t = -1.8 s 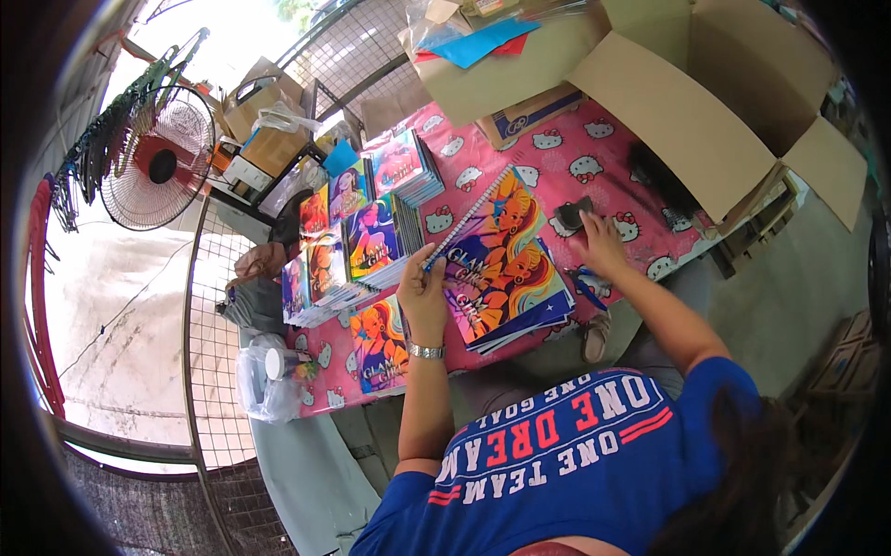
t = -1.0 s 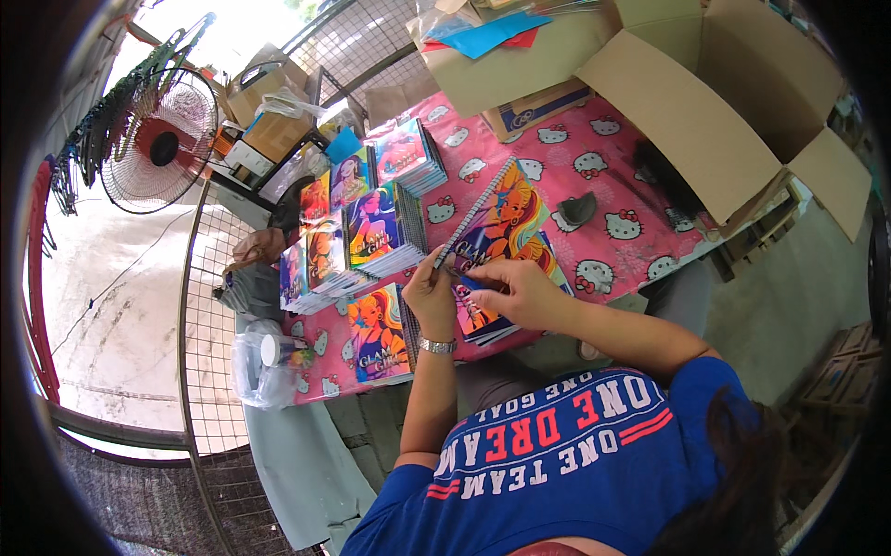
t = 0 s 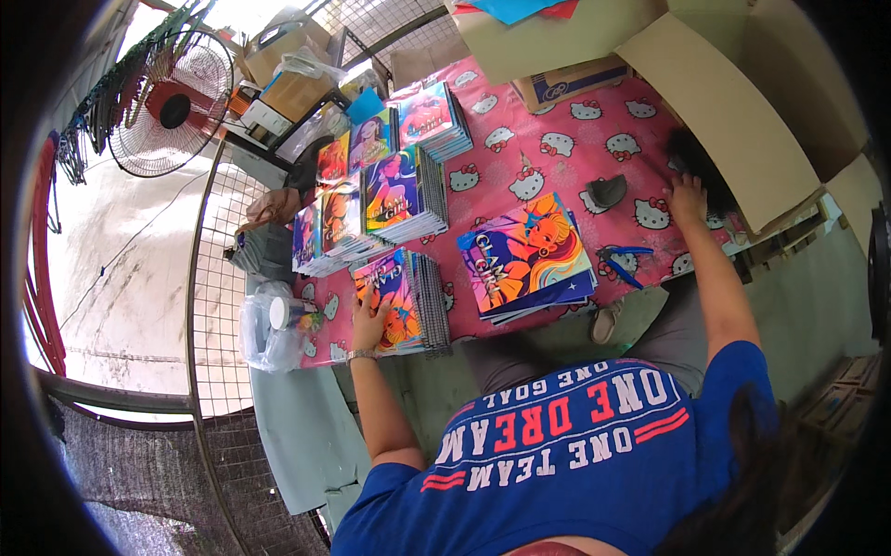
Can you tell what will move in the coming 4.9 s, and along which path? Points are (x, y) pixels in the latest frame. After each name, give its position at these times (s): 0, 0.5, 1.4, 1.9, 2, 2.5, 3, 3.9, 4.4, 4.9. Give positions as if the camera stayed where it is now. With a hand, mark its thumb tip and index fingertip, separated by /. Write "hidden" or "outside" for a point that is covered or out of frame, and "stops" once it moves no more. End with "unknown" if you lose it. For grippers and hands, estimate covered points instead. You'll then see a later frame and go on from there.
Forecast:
orange Glam Girl notebook: (522, 253) (522, 253) (547, 246) (532, 252) (533, 252) (562, 245) (535, 248) (552, 244) stops
dark green rubber pad: (606, 192) (606, 192) (606, 192) (606, 192) (606, 192) (606, 192) (581, 186) (556, 227) (569, 221) (537, 216)
black spiral coil: hidden hidden (599, 203) (598, 234) (597, 234) (603, 243) (607, 251) (580, 256) (579, 254) (556, 238)
left hand: (389, 303)/(370, 283) (385, 305)/(371, 285) (488, 214)/(485, 199) (527, 239)/(515, 230) (529, 236)/(516, 229) (540, 240)/(539, 220) (511, 239)/(492, 229) (534, 251)/(518, 225) (532, 249)/(512, 226) (515, 244)/(490, 226)
right hand: (668, 188)/(676, 178) (674, 164)/(674, 155) (580, 204)/(570, 187) (576, 230)/(560, 216) (577, 236)/(561, 221) (558, 237)/(550, 203) (576, 201)/(587, 178) (565, 241)/(530, 230) (577, 227)/(521, 220) (538, 227)/(506, 220)

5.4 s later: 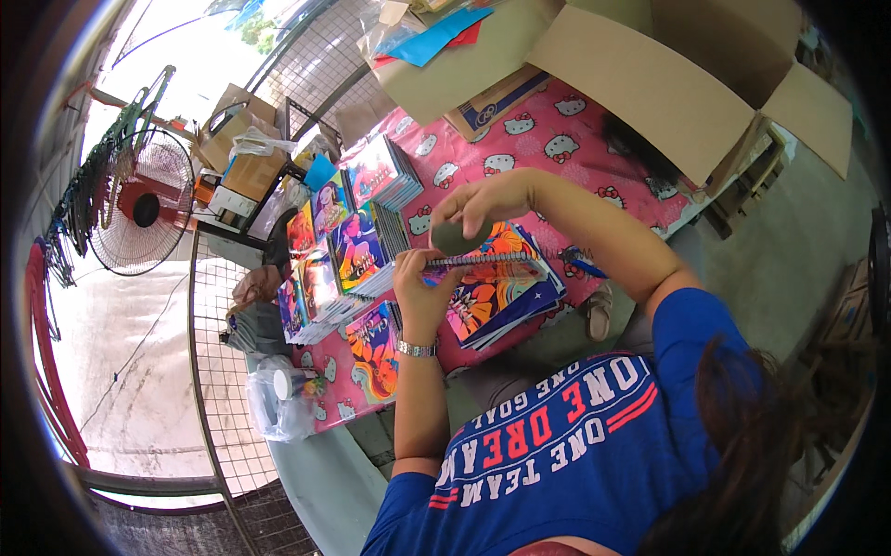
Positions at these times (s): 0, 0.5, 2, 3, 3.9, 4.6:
orange Glam Girl notebook: (473, 268) (476, 261) (469, 233) (468, 233) (374, 352) (374, 352)
orange Glam Girl notebook: (493, 292) (493, 292) (493, 292) (493, 292) (493, 292) (488, 271)
blue-handled pliers: (583, 264) hidden (582, 260) (441, 290) (580, 269) (580, 269)
dark green rubber pad: (458, 236) (443, 235) (556, 197) stops
black spiral coil: (501, 257) (500, 245) (454, 216) (449, 226) (397, 343) (397, 343)
left hand: (464, 267)/(439, 258) (440, 274)/(426, 264) (425, 256)/(417, 253) (426, 280)/(421, 274) (368, 392)/(362, 388) (456, 244)/(455, 234)
right hand: (470, 242)/(444, 254) (452, 226)/(416, 241) (590, 279)/(586, 249) (461, 307)/(449, 281) (617, 168)/(614, 156) (591, 133)/(586, 134)

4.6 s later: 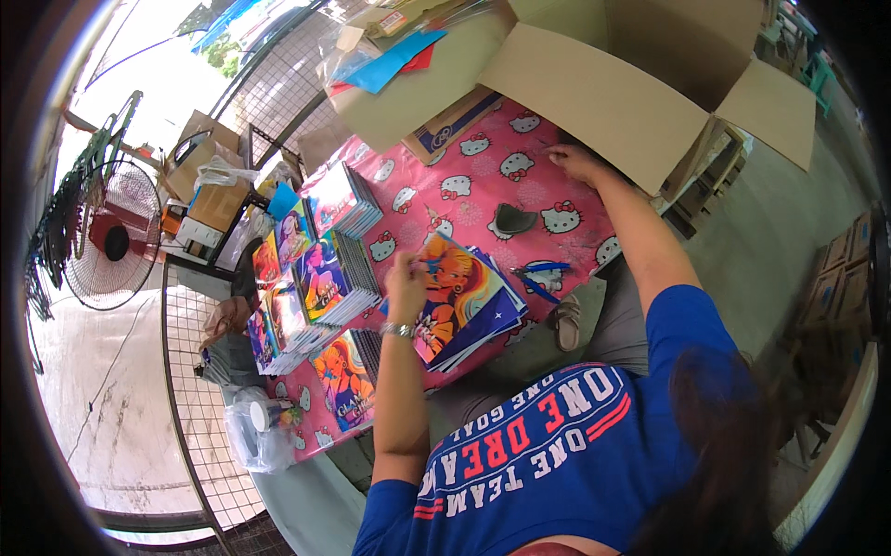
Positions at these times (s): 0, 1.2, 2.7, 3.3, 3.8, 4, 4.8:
orange Glam Girl notebook: (448, 293) (408, 296) (417, 303) (434, 290) (428, 299) (424, 303) (442, 316)
black spiral coil: (560, 153) (480, 248) (521, 271) (508, 263) (505, 268) (503, 271) (506, 279)
left hand: (420, 268)/(418, 259) (442, 291)/(425, 286) (475, 287)/(465, 275) (464, 279)/(451, 276) (462, 280)/(449, 277) (465, 283)/(452, 278) (461, 311)/(449, 296)
right hand: (548, 151)/(544, 151) (485, 254)/(460, 247) (481, 256)/(469, 244) (478, 269)/(467, 258) (481, 273)/(470, 270) (483, 274)/(470, 275) (476, 242)/(465, 244)

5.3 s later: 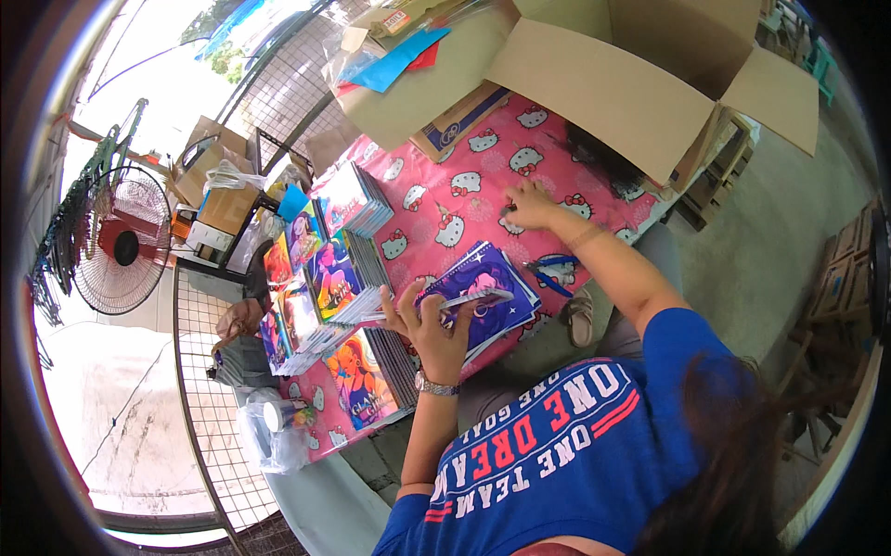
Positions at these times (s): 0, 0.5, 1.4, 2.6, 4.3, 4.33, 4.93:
orange Glam Girl notebook: (443, 309) (438, 287) (438, 285) (448, 288) (442, 247) (443, 246) (396, 299)
blue-handled pliers: (551, 272) (551, 272) (551, 272) (551, 272) (447, 303) (438, 305) (466, 318)
dark green rubber pad: (512, 213) (475, 272) (449, 252) (417, 269) (514, 212) stops
black spiral coil: (529, 261) (539, 264) (493, 270) (464, 273) (420, 235) (421, 234) (388, 288)
left hand: (471, 302)/(441, 301) (472, 293)/(450, 283) (455, 286)/(430, 274) (417, 301)/(399, 292) (398, 287)/(397, 282) (399, 287)/(398, 283) (358, 328)/(350, 319)
right hand: (500, 219)/(499, 193) (483, 283)/(463, 280) (460, 272)/(451, 261) (411, 276)/(407, 283) (476, 319)/(457, 276) (467, 321)/(449, 278) (484, 334)/(457, 305)

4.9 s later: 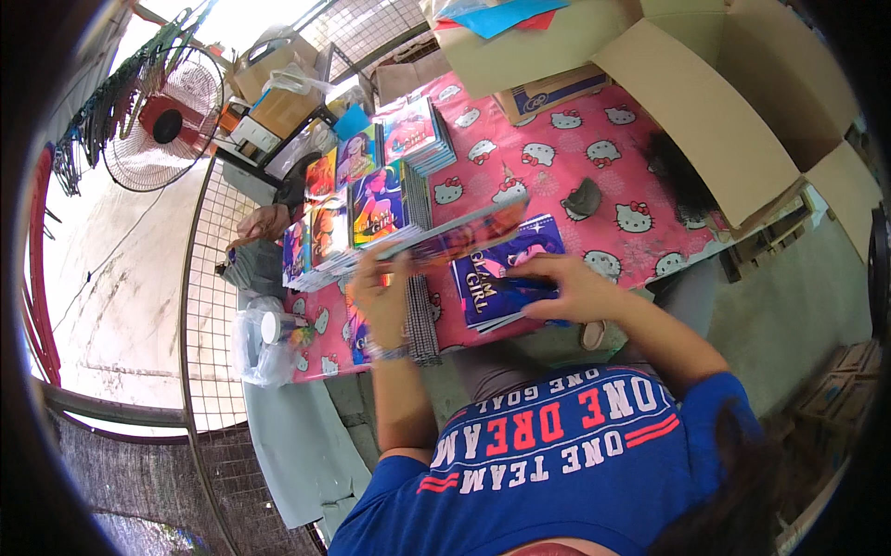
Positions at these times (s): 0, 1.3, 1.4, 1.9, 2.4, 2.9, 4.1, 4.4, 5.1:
orange Glam Girl notebook: (452, 239) (379, 309) stops
purple Glam Girl notebook: (507, 268) (507, 268) (527, 271) (556, 253) (557, 234) (568, 212) (568, 248) (544, 243) (553, 250)
blue-handled pliers: (526, 282) (621, 268) stops
dark green rubber pad: (582, 199) (582, 199) (582, 199) (582, 199) (582, 199) (582, 199) (582, 199) (582, 199) (565, 245)
black spiral coil: hidden (628, 153) (612, 155) (601, 185) (583, 231) (586, 231) (595, 246) (592, 254) (616, 269)
left hand: (403, 256)/(398, 243) (496, 231)/(493, 214) (510, 232)/(508, 218) (500, 253)/(502, 234) (516, 237)/(523, 223) (522, 222)/(529, 212) (533, 246)/(542, 229) (506, 251)/(511, 228) (529, 271)/(512, 254)
right hand: (531, 304)/(514, 266) (629, 157)/(626, 143) (614, 159)/(613, 149) (563, 270)/(576, 221) (561, 231)/(544, 215) (568, 225)/(554, 215) (556, 245)/(558, 227) (542, 233)/(540, 225) (577, 272)/(541, 250)

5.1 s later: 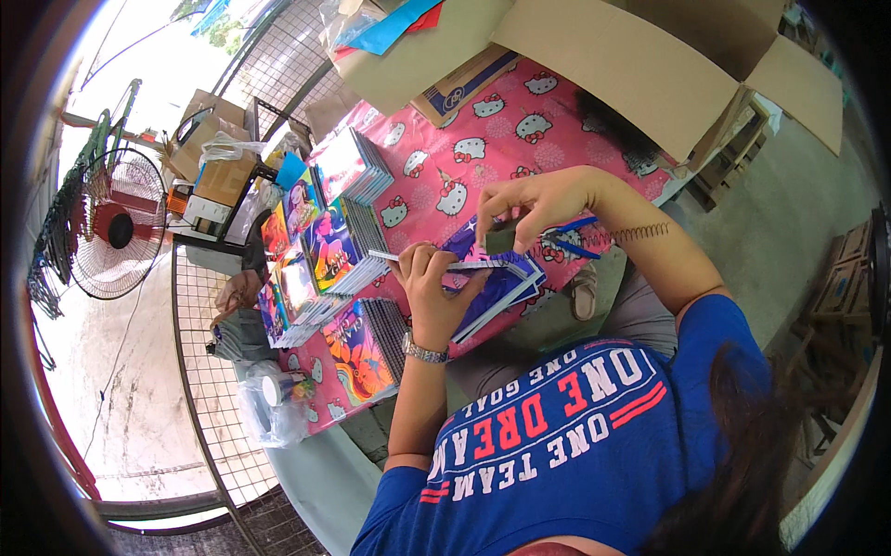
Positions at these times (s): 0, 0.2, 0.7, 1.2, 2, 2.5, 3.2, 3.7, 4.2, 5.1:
purple Glam Girl notebook: (448, 268) (448, 267) (451, 264) (454, 259) (457, 255) (449, 251) (476, 258) (477, 252) (474, 259) (450, 222)
dark green rubber pad: (501, 239) (499, 247) (501, 237) (472, 235) (470, 205) (444, 221) (454, 208) (429, 208) (429, 226) (534, 177)
black spiral coil: (564, 245) (549, 256) (555, 260) (534, 236) (523, 228) (497, 232) (506, 237) (488, 223) (485, 241) (431, 204)
left hand: (480, 274)/(455, 263) (482, 274)/(458, 263) (487, 271)/(460, 256) (446, 263)/(425, 250) (446, 251)/(424, 243) (424, 255)/(405, 244) (440, 253)/(425, 244) (437, 251)/(419, 237) (430, 253)/(413, 239) (409, 252)/(401, 249)
right hand: (519, 263)/(481, 251) (517, 270)/(484, 254) (508, 255)/(485, 251) (483, 246)/(473, 242) (474, 205)/(453, 218) (454, 233)/(444, 233) (449, 228)/(438, 228) (419, 208)/(400, 224) (419, 213)/(404, 225) (567, 245)/(563, 212)

